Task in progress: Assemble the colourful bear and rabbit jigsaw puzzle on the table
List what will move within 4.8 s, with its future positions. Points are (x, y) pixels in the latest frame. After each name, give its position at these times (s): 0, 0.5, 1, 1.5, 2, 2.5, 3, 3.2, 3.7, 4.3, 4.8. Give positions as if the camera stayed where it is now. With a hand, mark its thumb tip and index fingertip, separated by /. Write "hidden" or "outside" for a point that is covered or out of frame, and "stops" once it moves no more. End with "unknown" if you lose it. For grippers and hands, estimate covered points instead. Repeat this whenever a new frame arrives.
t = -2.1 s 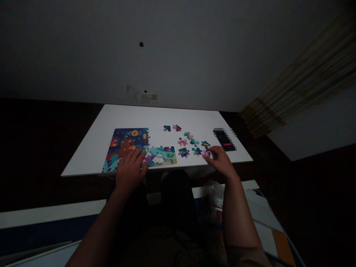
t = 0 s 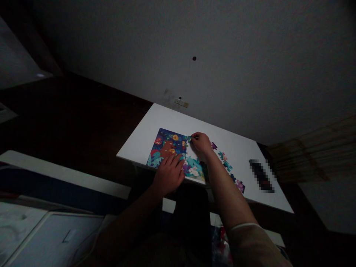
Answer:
blue edge puzzle piece with yellow streak: (218, 172) (218, 172) (218, 172) (218, 172) (218, 172) (218, 172) (217, 172) (219, 173) (213, 159) (194, 140) (194, 141)
right hand: (192, 139)/(190, 139) (189, 139)/(187, 140) (209, 144)/(204, 140) (243, 179)/(237, 175) (239, 181)/(234, 175) (239, 180)/(233, 174) (217, 177)/(215, 166) (218, 179)/(215, 170) (215, 159)/(213, 157) (198, 140)/(195, 139) (204, 140)/(200, 137)

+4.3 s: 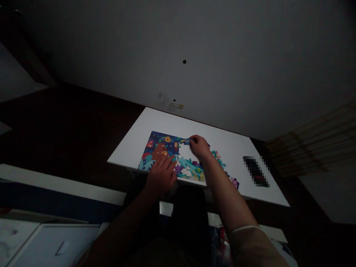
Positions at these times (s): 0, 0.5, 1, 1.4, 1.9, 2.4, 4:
right hand: (191, 140)/(188, 139) (196, 140)/(193, 138) (198, 144)/(196, 138) (200, 144)/(197, 139) (198, 145)/(193, 142) (196, 146)/(193, 144) (203, 146)/(204, 146)

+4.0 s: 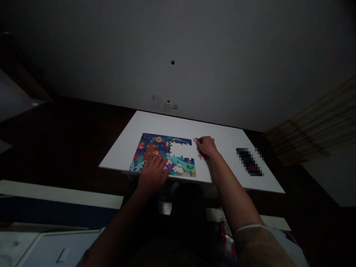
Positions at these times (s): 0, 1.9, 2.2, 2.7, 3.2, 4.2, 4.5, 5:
magenta and purple puzzle piece: (197, 141) (200, 146) (204, 144) (201, 143) stops
light pink flower puzzle piece: (201, 156) (201, 156) (201, 156) (203, 154) (199, 155) (182, 147) stops
right hand: (196, 142)/(197, 142) (203, 145)/(202, 143) (209, 142)/(208, 141) (204, 158)/(204, 153) (203, 156)/(200, 153) (182, 149)/(182, 147) stops

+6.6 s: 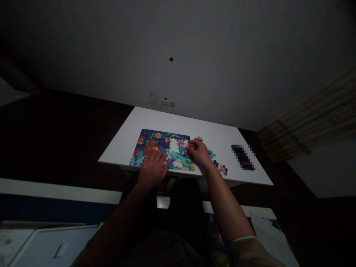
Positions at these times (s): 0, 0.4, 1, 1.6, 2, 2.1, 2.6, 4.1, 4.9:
left hand: (164, 164)/(167, 156) (165, 164)/(168, 157) (165, 164)/(167, 156) (165, 165)/(168, 157) (165, 164)/(168, 156) (164, 164)/(168, 157) (164, 164)/(167, 157) (177, 156)/(181, 150) (178, 156)/(181, 151)
right hand: (185, 146)/(187, 145) (183, 148)/(181, 147) (180, 151)/(183, 147) (179, 151)/(180, 149) (180, 151)/(180, 148) (181, 151)/(181, 149) (180, 151)/(182, 147) (182, 151)/(182, 146) (183, 153)/(181, 146)

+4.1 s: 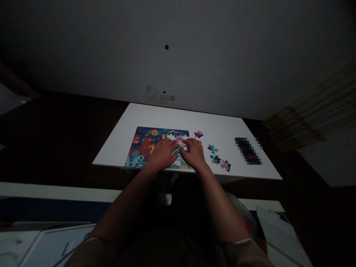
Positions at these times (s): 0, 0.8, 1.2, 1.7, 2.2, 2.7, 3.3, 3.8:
magenta and purple puzzle piece: (199, 133) (199, 133) (199, 133) (199, 133) (199, 133) (196, 137) (190, 137) (188, 141)
right hand: (181, 148)/(181, 142) (182, 150)/(179, 142) (184, 152)/(182, 145) (184, 153)/(180, 148) (191, 145)/(187, 142) (194, 140)/(194, 137) (188, 141)/(186, 133) (187, 142)/(186, 135)

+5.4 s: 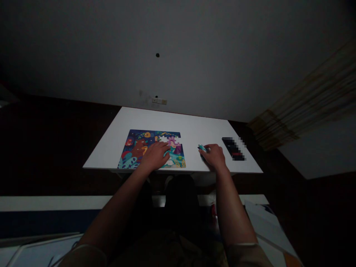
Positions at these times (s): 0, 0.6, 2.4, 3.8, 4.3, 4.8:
turquoise puzzle piece: (202, 148) (196, 147) (160, 145) (162, 147) stops
left hand: (168, 154)/(173, 150) (167, 153)/(172, 152) (153, 146)/(159, 144) stops
right hand: (200, 150)/(202, 149) (195, 150)/(193, 145) (164, 144)/(164, 142) (205, 162)/(205, 158) (206, 162)/(202, 156) (209, 162)/(208, 158)

